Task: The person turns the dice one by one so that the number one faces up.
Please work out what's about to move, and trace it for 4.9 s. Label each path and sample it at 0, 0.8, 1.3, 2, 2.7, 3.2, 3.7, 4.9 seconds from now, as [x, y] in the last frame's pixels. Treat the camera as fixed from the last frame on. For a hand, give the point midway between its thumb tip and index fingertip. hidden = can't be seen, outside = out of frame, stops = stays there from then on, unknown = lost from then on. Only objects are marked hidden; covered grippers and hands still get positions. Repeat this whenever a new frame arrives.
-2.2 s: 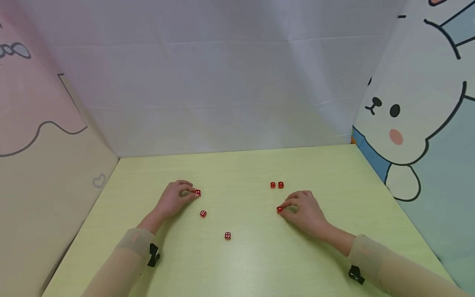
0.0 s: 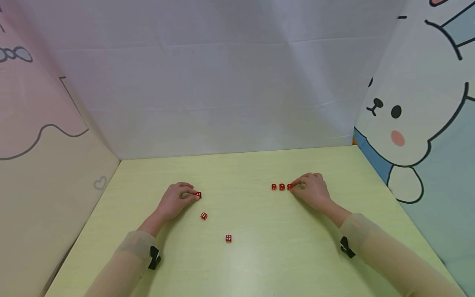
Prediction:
right hand: [290, 188] [291, 187] [296, 187] [285, 196] [267, 212] [243, 232] [234, 235] [229, 239]

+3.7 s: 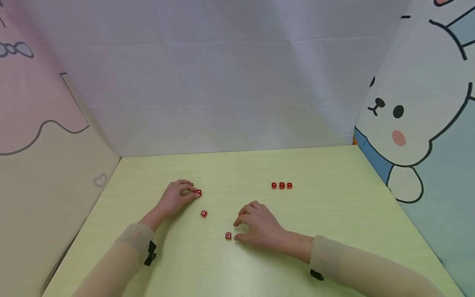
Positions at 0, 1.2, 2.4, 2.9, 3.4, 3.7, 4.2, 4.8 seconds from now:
red die: [228, 236] [228, 235] [282, 203] stops
right hand: [234, 233] [229, 236] [282, 205] stops

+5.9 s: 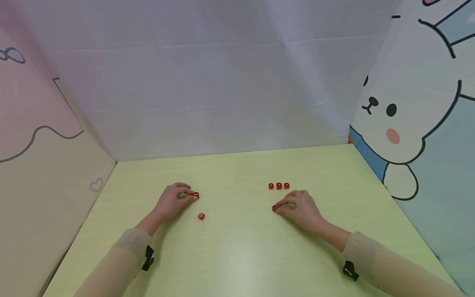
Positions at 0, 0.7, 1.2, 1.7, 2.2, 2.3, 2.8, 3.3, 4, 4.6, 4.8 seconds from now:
red die: [275, 208] [278, 208] [279, 208] [279, 208] [278, 208] [278, 207] [286, 203] [299, 191] [295, 184] stops
right hand: [276, 210] [280, 210] [280, 210] [281, 209] [279, 210] [279, 210] [286, 205] [299, 193] [296, 184] stops

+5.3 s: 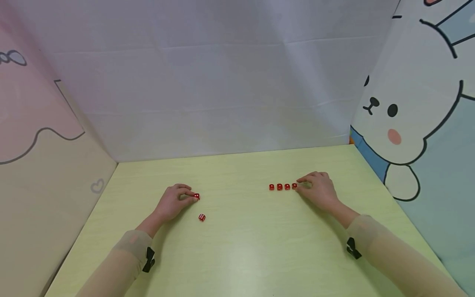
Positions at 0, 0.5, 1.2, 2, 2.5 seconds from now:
right hand: [296, 186] [299, 186] [289, 197] [257, 218] [232, 222]

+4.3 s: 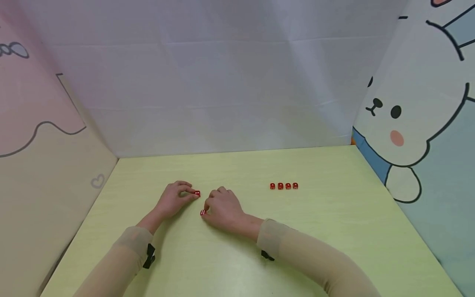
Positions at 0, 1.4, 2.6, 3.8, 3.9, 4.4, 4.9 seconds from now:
red die: [203, 213] [271, 207] [271, 212] stops
right hand: [203, 214] [270, 210] [271, 215] stops

